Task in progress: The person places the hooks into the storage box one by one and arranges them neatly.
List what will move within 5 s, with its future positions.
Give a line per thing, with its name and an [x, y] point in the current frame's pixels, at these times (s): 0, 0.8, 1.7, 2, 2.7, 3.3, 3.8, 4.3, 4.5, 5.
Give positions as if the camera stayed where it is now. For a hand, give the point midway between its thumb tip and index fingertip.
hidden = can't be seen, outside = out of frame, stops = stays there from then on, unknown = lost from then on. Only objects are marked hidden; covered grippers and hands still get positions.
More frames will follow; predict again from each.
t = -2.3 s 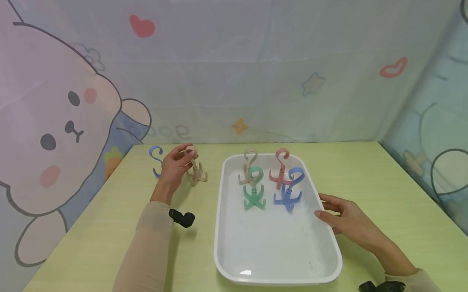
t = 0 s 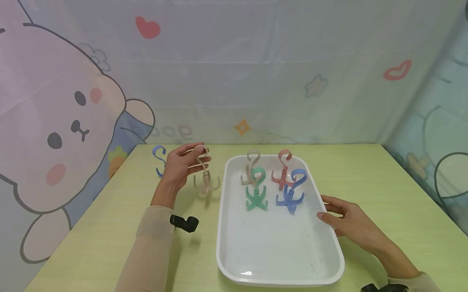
beige four-prong hook: [206, 174] [212, 171] [230, 177] [238, 181] [254, 185] [272, 191] [285, 199] [292, 204] [294, 206] [296, 214]
left hand: [203, 146] [211, 140] [233, 146] [240, 149] [259, 150] [278, 157] [294, 167] [298, 173] [299, 177] [301, 184]

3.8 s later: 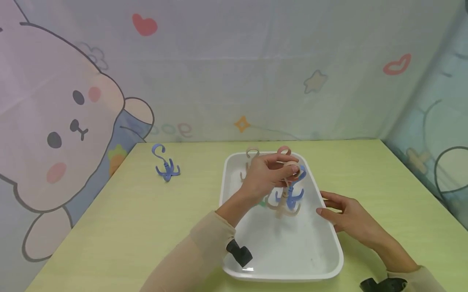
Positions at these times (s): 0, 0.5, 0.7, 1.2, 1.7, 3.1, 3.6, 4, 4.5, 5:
beige four-prong hook: [284, 195] [291, 200] [294, 203] [295, 210] [296, 212] stops
left hand: [293, 164] [297, 169] [298, 174] [300, 180] [301, 186] [278, 162] [248, 145] [226, 141] [200, 143] [189, 151]

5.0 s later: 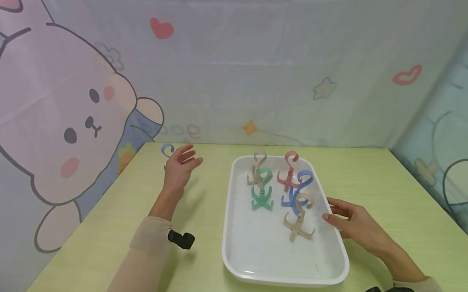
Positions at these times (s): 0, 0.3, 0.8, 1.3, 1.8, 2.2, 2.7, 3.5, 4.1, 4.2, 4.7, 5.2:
blue four-prong hook: [167, 154] [167, 154] [167, 154] [167, 154] [167, 154] [167, 154] [167, 154] [167, 154] [178, 162] [176, 162] [178, 161] [180, 162]
left hand: [198, 151] [195, 154] [190, 156] [188, 157] [180, 156] [175, 156] [170, 154] [164, 146] [167, 147] [167, 147] [170, 148] [174, 147]

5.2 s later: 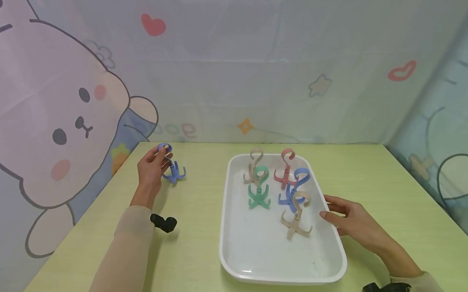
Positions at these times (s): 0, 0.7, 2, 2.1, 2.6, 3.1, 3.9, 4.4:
blue four-prong hook: [172, 165] [180, 166] [187, 161] [189, 162] [198, 161] [208, 165] [232, 183] [243, 195]
left hand: [169, 146] [176, 143] [185, 133] [186, 132] [193, 133] [202, 136] [227, 155] [240, 168]

